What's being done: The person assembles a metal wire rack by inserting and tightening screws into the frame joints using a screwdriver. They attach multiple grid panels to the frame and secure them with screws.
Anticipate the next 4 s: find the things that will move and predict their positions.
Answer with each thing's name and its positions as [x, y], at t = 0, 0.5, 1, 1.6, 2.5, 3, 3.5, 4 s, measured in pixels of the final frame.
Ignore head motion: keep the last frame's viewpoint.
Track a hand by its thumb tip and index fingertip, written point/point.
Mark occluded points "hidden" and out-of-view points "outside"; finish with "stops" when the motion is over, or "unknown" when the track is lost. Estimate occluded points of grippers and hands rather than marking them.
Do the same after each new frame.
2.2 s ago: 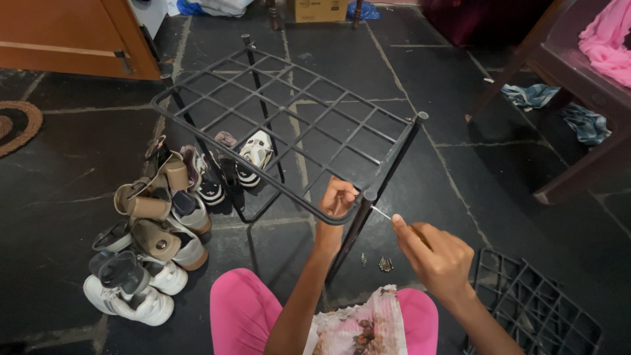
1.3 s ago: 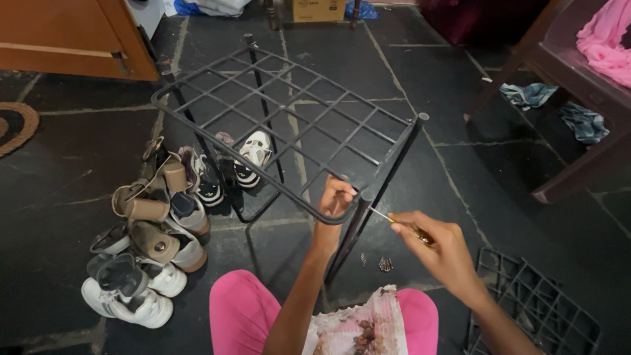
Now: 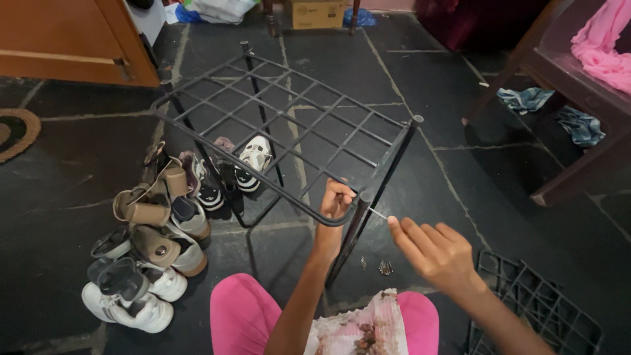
yellow-handled screwdriver: [392, 222] [400, 220] [403, 221] [396, 217] [398, 215] [426, 242] [421, 268] [404, 261]
left hand: [352, 196]/[350, 197] [351, 198]/[350, 194] [350, 195]/[350, 197] [353, 195]/[351, 194] [351, 193]/[352, 193] [335, 196]/[339, 193] [322, 201]/[328, 196] [246, 204]/[245, 204]
right hand: [403, 232]/[393, 217] [398, 227]/[396, 220] [422, 231]/[395, 208] [401, 224]/[396, 211] [401, 217]/[391, 217] [419, 234]/[423, 233] [419, 264]/[423, 265] [389, 244]/[400, 240]

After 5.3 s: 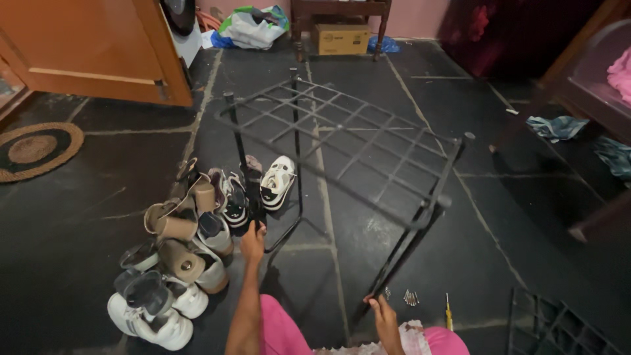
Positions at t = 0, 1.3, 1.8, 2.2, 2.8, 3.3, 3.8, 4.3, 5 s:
black metal rack frame with attached grid shelf: [340, 173] [350, 206] [360, 214] [358, 217] [357, 225] [356, 218] stops
black wire grid panel: [555, 327] [555, 327] [555, 327] [555, 327] [555, 327] [555, 327] [555, 327] outside outside
left hand: [264, 220]/[261, 219] [286, 226]/[292, 228] [297, 226]/[302, 227] [296, 226]/[301, 229] [289, 248]/[280, 243] [264, 257]/[265, 253] [260, 258]/[261, 256] [262, 261]/[264, 256] [264, 261]/[266, 256]
right hand: [368, 295]/[366, 292] [418, 268]/[414, 266] [421, 279]/[421, 271] [420, 274]/[417, 269] [428, 282]/[426, 276] [489, 315]/[480, 308] outside outside outside

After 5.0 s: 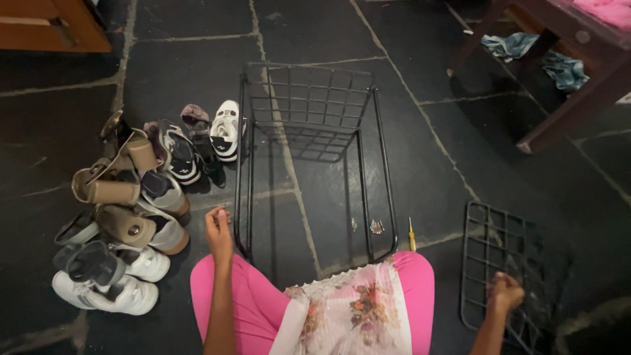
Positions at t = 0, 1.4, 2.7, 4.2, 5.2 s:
black metal rack frame with attached grid shelf: [312, 158] [312, 158] [312, 158] [312, 158] [305, 146]
black wire grid panel: [523, 281] [473, 113] [317, 146] [291, 168] [299, 170]
left hand: [221, 211]/[223, 206] [274, 197]/[277, 177] [211, 146]/[218, 147] [205, 164]/[210, 162] [225, 170]/[215, 161]
right hand: [499, 260]/[501, 259] [433, 222]/[435, 212] [363, 177]/[358, 164] [346, 185]/[336, 173] [333, 200]/[328, 195]

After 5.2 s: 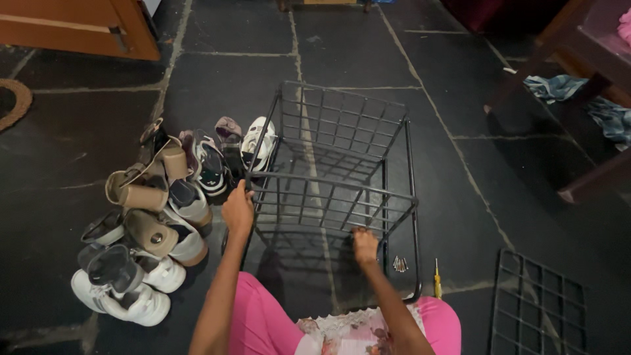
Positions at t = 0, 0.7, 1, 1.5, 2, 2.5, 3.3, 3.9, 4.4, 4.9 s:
black metal rack frame with attached grid shelf: [333, 173] [333, 177] [334, 182] [360, 171] [370, 171] [371, 171] [358, 184] [325, 200] [322, 201] [311, 203]
black wire grid panel: [330, 204] [329, 207] [328, 211] [367, 206] [382, 195] [379, 197] [418, 207] [403, 216] [397, 217] [397, 209]
left hand: [252, 190]/[243, 179] [251, 194]/[245, 185] [252, 196]/[245, 186] [299, 205]/[294, 206] [331, 215]/[328, 215] [335, 219]/[331, 213] [362, 220]/[351, 220] [349, 244]/[337, 245] [345, 250]/[340, 243] [318, 253]/[313, 239]
right hand: [356, 231]/[352, 225] [423, 276]/[436, 267] [414, 290]/[422, 280] [493, 238]/[496, 229] [504, 227]/[512, 218] [338, 274]/[340, 263] [409, 282]/[406, 269] [425, 281]/[417, 276] [405, 210]/[418, 200] [375, 201]/[395, 191]

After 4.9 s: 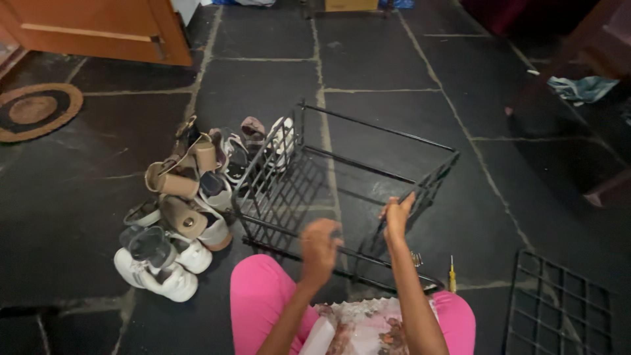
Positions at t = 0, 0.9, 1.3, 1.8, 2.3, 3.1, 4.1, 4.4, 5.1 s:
black metal rack frame with attached grid shelf: [330, 192] [338, 194] [339, 191] [353, 187] [376, 193] stops
black wire grid panel: [414, 205] [367, 177] [364, 177] [363, 180] [360, 179] [368, 179] [377, 175] stops
left hand: [335, 239]/[331, 226] [256, 205]/[253, 211] [268, 217]/[265, 223] [279, 225]/[261, 221] [377, 243]/[379, 227] [367, 253]/[369, 220] [385, 259]/[381, 222] [366, 246]/[385, 224] [378, 241]/[387, 228]
right hand: [392, 196]/[413, 188] [374, 168]/[370, 162] [373, 174]/[371, 164] [374, 175]/[377, 163] [375, 175]/[372, 167] [508, 283]/[505, 276] [419, 250]/[430, 252] [426, 256]/[432, 256] [421, 251]/[415, 242]

